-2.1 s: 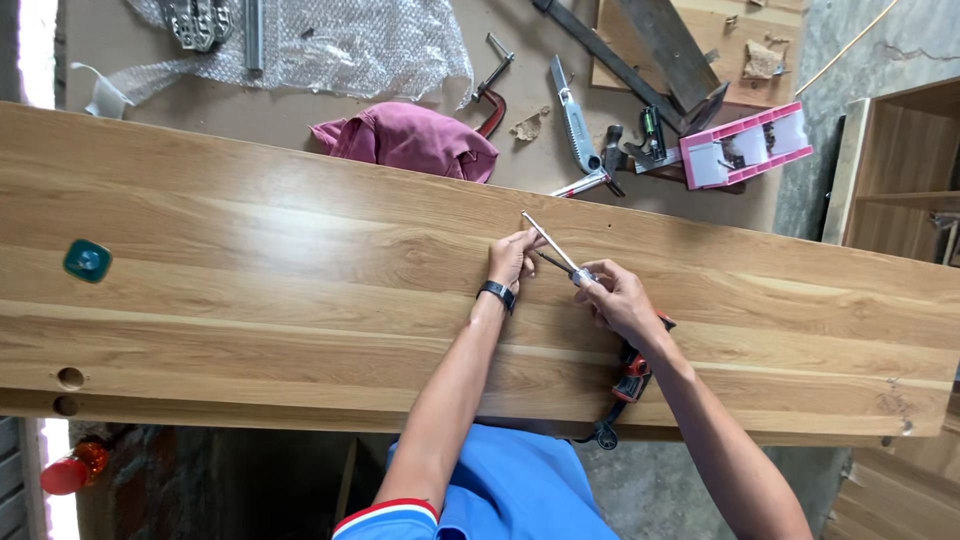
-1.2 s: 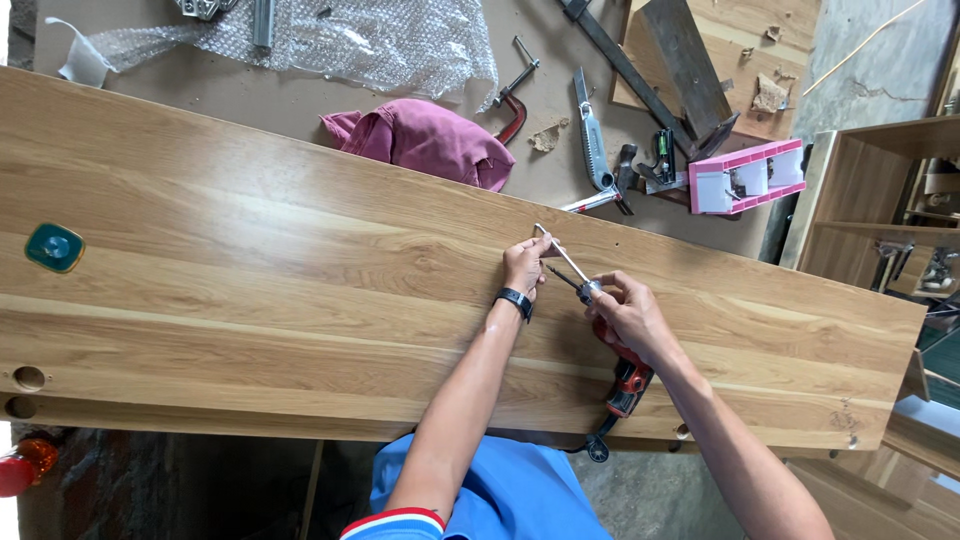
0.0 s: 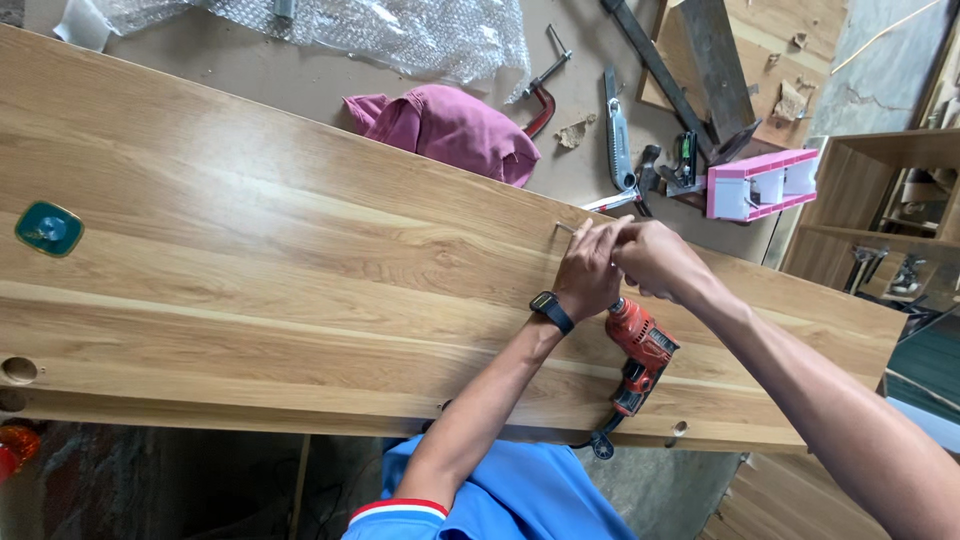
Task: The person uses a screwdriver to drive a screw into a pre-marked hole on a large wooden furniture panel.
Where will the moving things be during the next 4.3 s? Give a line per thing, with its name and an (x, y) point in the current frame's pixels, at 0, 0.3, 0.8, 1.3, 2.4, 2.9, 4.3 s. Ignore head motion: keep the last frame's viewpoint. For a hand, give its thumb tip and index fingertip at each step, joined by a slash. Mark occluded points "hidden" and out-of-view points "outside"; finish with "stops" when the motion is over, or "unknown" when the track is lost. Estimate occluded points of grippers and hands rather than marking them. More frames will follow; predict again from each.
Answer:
screwdriver with clear purple handle: (612, 255) (614, 255) (623, 251) (629, 264) (629, 258) (640, 252) (635, 252)
left hand: (617, 264)/(631, 215) (616, 259)/(621, 243) (637, 267)/(645, 236) (638, 276)/(632, 256) (562, 231)/(572, 232) (612, 245)/(610, 230) (638, 263)/(641, 243)
right hand: (614, 255)/(607, 256) (610, 273)/(625, 255) (630, 255)/(638, 247) (626, 286)/(640, 268) (638, 275)/(642, 268) (648, 262)/(650, 255) (631, 268)/(642, 259)

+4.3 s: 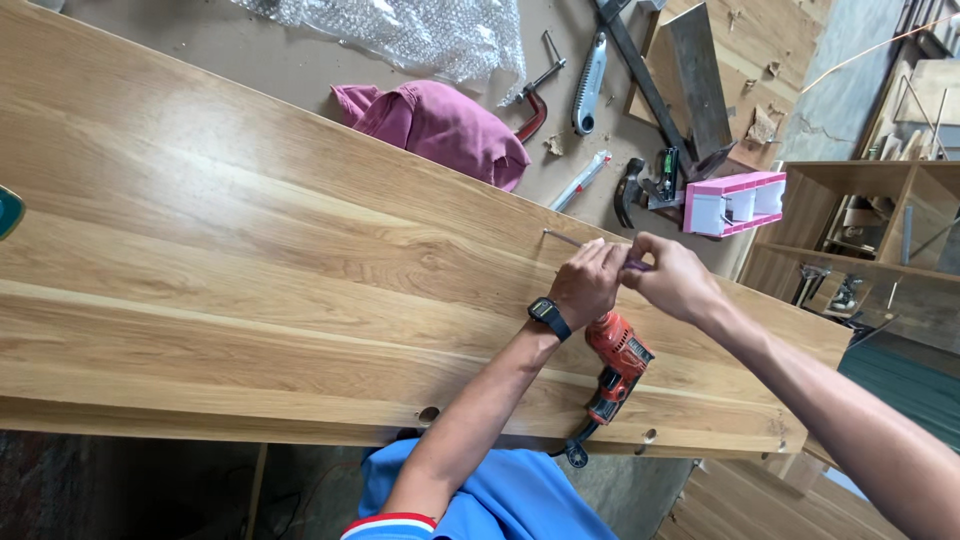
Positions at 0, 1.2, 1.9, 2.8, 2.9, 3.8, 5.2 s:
left hand: (622, 271)/(626, 252) (607, 249)/(644, 267) (635, 220)/(627, 259) (632, 239)/(623, 268) (635, 239)/(626, 267) (634, 222)/(620, 253) (630, 231)/(615, 260)

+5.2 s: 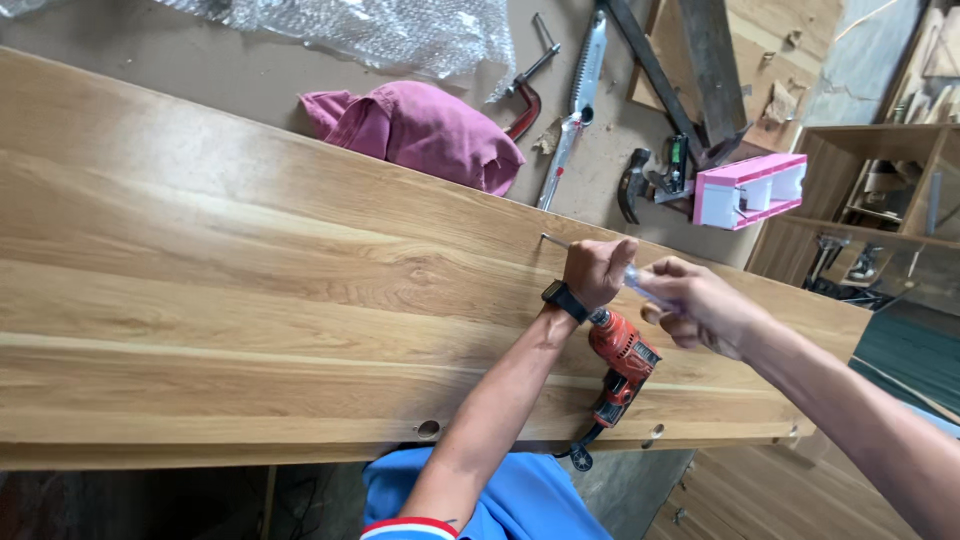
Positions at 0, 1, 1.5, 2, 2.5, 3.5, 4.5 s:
screwdriver with clear purple handle: (630, 276) (608, 256) (617, 257) (622, 257) (624, 265) (627, 258) (624, 257)
left hand: (634, 240)/(619, 269) (611, 216)/(606, 258) (627, 216)/(609, 256) (630, 222)/(608, 259) (633, 232)/(610, 262) (629, 222)/(607, 257) (605, 222)/(602, 236)
right hand: (636, 275)/(638, 275) (622, 253)/(631, 254) (626, 253)/(630, 250) (640, 260)/(637, 261) (640, 266)/(638, 264) (641, 252)/(647, 255) (636, 250)/(639, 254)

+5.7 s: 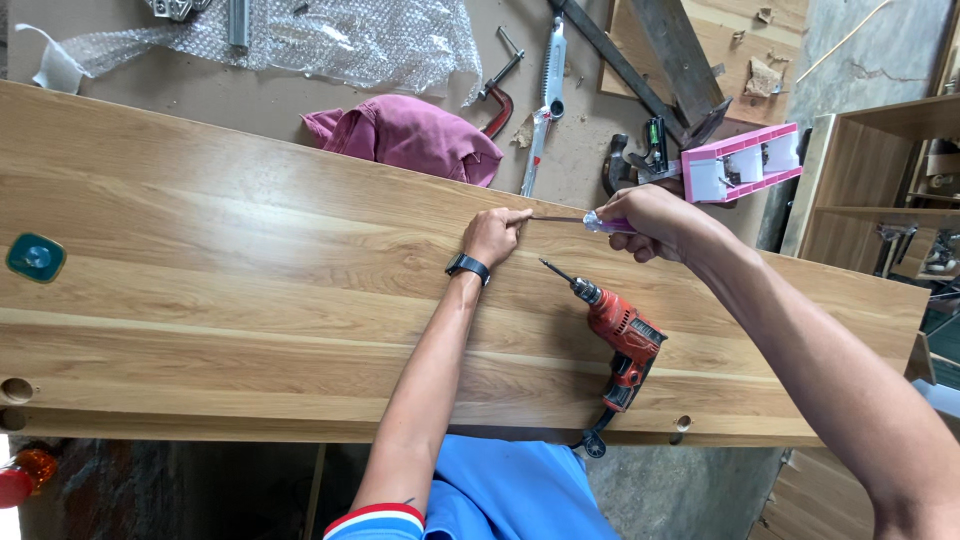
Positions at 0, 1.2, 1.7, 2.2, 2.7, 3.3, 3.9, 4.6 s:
screwdriver with clear purple handle: (591, 220) (583, 232) (594, 232) (595, 241) (592, 242) (588, 236) (589, 238) (572, 235)
left hand: (518, 222)/(536, 212) (591, 248)/(604, 186) (617, 242)/(613, 224) (560, 227)/(554, 202) (531, 225)/(531, 221) (534, 223)/(532, 223) (589, 246)/(602, 187) (593, 242)/(599, 216)
right hand: (602, 212)/(599, 214) (587, 234)/(580, 231) (593, 234)/(594, 233) (606, 241)/(602, 237) (602, 241)/(592, 234) (596, 236)/(589, 230) (579, 224)/(574, 226) (573, 233)/(580, 239)

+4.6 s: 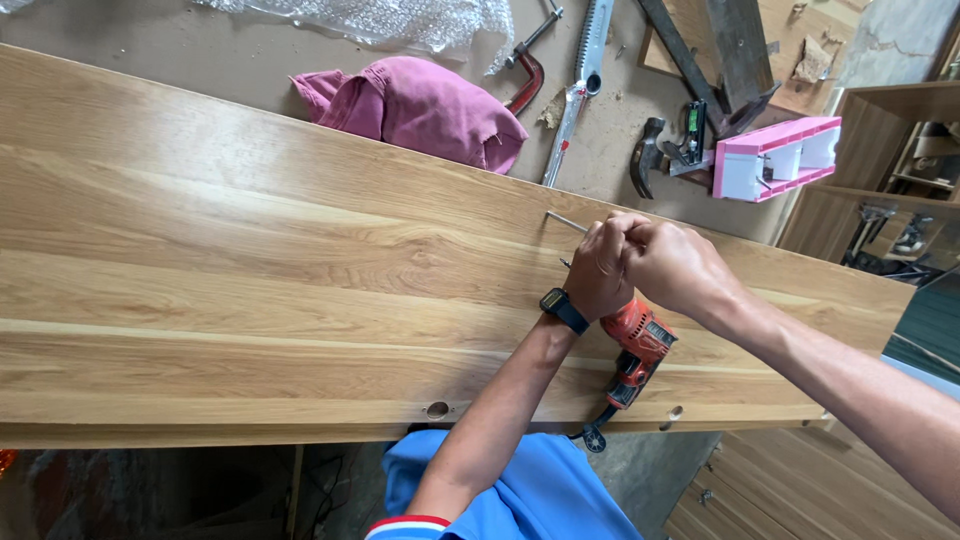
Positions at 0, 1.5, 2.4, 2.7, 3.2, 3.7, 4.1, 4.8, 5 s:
screwdriver with clear purple handle: (612, 245) (618, 245) (638, 243) (629, 251) (632, 247) (638, 249) (633, 250) stops
left hand: (632, 251)/(643, 224) (633, 239)/(631, 233) (647, 222)/(633, 228) (642, 224)/(617, 236) (641, 221)/(616, 230) (643, 224)/(616, 233) (633, 219)/(611, 233) (605, 231)/(594, 228) (504, 187)/(507, 149)
right hand: (619, 247)/(620, 250) (621, 256)/(625, 231) (651, 236)/(653, 246) (637, 274)/(642, 256) (639, 275)/(647, 258) (652, 273)/(651, 246) (645, 268)/(642, 241) (643, 265)/(644, 241) (641, 256)/(637, 244)

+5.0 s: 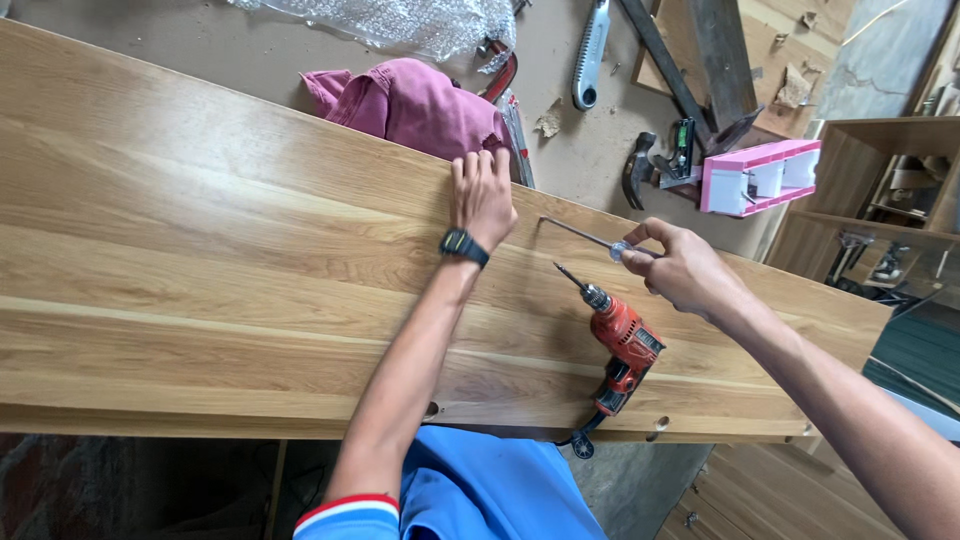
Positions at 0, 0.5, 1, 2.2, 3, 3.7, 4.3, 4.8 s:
screwdriver with clear purple handle: (618, 251) (648, 256) (633, 278) (619, 282) (612, 255) (605, 226) (599, 242) (608, 258)
long silver and red tool in plastic sleeve: (518, 141) (528, 123) (516, 123) (511, 142) stops
left hand: (499, 192)/(502, 155) (541, 154)/(510, 111) (524, 159)/(525, 134) (535, 220)/(540, 217) (593, 244)/(604, 227) (598, 243)/(610, 227) (584, 242)/(596, 209) (577, 231)/(609, 239)
right hand: (629, 257)/(626, 247) (664, 272)/(655, 253) (640, 298)/(634, 267) (622, 303)/(621, 273) (643, 199)/(640, 186) (676, 197)/(630, 236) (615, 218)/(618, 238) (620, 251)/(611, 247)

